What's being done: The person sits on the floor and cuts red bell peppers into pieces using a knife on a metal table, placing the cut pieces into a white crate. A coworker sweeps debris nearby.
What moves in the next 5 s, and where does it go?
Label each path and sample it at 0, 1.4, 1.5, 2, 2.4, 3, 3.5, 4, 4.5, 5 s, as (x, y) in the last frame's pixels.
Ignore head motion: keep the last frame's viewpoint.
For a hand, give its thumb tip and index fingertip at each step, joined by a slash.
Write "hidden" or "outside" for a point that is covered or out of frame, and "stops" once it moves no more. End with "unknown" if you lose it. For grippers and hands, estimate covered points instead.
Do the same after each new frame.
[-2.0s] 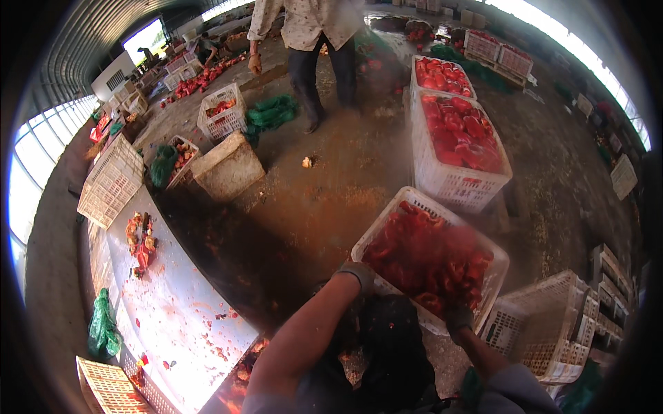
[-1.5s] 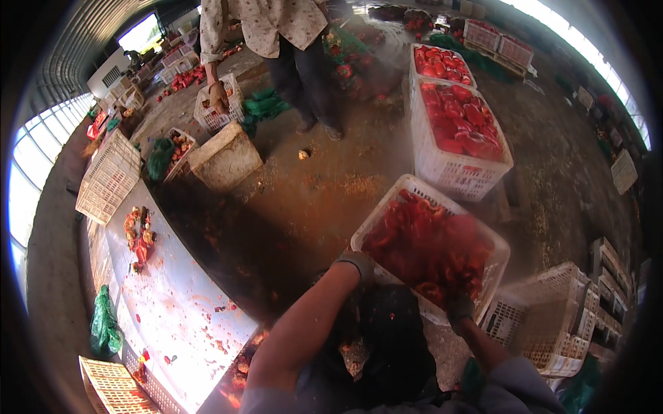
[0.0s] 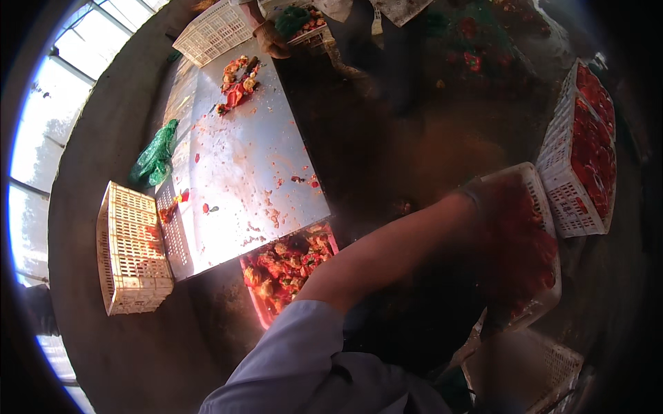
green mesh sack of peppers: (477, 50) (477, 50) (477, 50) (477, 50) (477, 50) (477, 50) (477, 50) (477, 50) (417, 110) (420, 112)
left hand: (482, 219)/(492, 208) (276, 239)/(275, 223) (277, 237)/(276, 222) (300, 232)/(300, 218) (301, 241)/(302, 227) (371, 292)/(381, 267) (325, 203)/(331, 183) (377, 165)/(372, 153) (391, 155)/(377, 138) (385, 158)/(378, 156)
right hand: (498, 305)/(497, 303) (491, 309)/(495, 307) (491, 313)/(495, 311) (544, 403)/(552, 406) (551, 405)/(558, 405) (540, 304)/(541, 289) (487, 216)/(487, 209) (442, 190)/(446, 184) (450, 185)/(453, 175) (431, 164)/(437, 157)

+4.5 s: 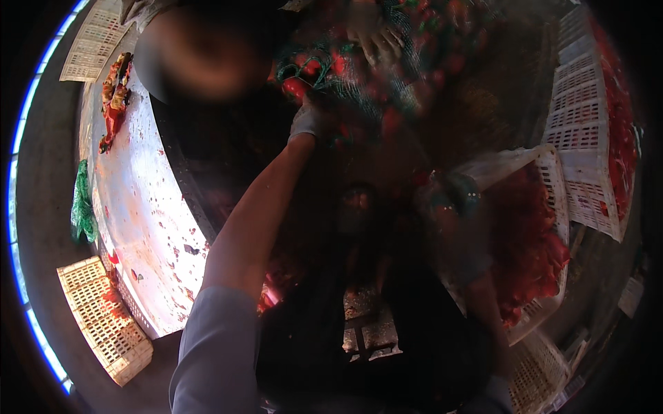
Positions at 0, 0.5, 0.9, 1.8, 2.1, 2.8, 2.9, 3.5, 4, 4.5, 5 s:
green mesh sack of peppers: (383, 60) (388, 66) (386, 58) (390, 81) (388, 80) (389, 86) (390, 86) (388, 88) (388, 92) (387, 88) (388, 70)
left hand: (350, 119)/(328, 94) (341, 126)/(331, 122) (347, 125)/(342, 121) (360, 156)/(355, 125) (355, 143)/(352, 128) (333, 141)/(332, 131) (330, 148)/(329, 141) (326, 149)/(328, 143) (321, 151)/(330, 144) (313, 148)/(309, 135) (414, 139)/(412, 119)
right hand: (443, 201)/(448, 181) (411, 166)/(421, 147) (361, 137)/(368, 125) (400, 157)/(410, 139) (395, 157)/(405, 142) (393, 160)/(403, 142) (391, 159)/(401, 142) (367, 189)/(377, 174) (361, 187)/(374, 173) (381, 198)/(394, 184) (432, 172)/(443, 153)

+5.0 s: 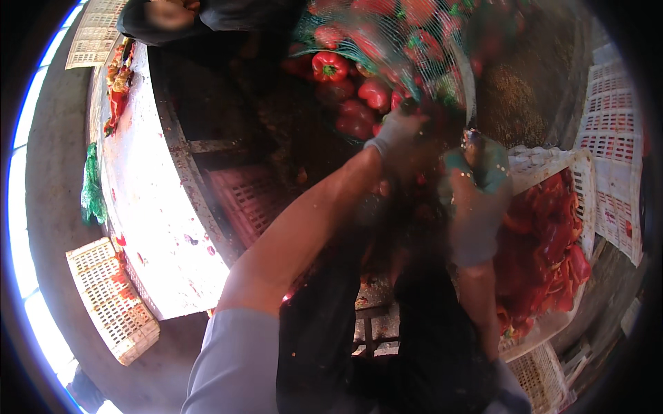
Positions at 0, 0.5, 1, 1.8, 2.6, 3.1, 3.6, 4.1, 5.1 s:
curved knife: (469, 109) (534, 100) (521, 97) (488, 111) (486, 134) (471, 215) (230, 360) (265, 345) (195, 280)
green mesh sack of peppers: (404, 47) (405, 48) (404, 49) (442, 12) (448, 19) stops
whole red bell pepper: hidden hidden hidden hidden (412, 164) (347, 300) (240, 361) (265, 345) (196, 314)
left hand: (434, 123)/(432, 101) (454, 161)/(460, 129) (386, 133)/(378, 117) (383, 72)/(375, 32) (398, 165)/(401, 124) (342, 367)/(274, 194) (237, 384)/(210, 310) (212, 290)/(192, 241) (221, 325)/(165, 311)
right hand: (456, 164)/(468, 143) (493, 158)/(500, 148) (484, 155)/(496, 149) (463, 165)/(482, 150) (470, 147)/(482, 143) (436, 349)/(440, 276) (253, 387)/(265, 350) (314, 397)/(282, 357) (200, 317)/(201, 296)

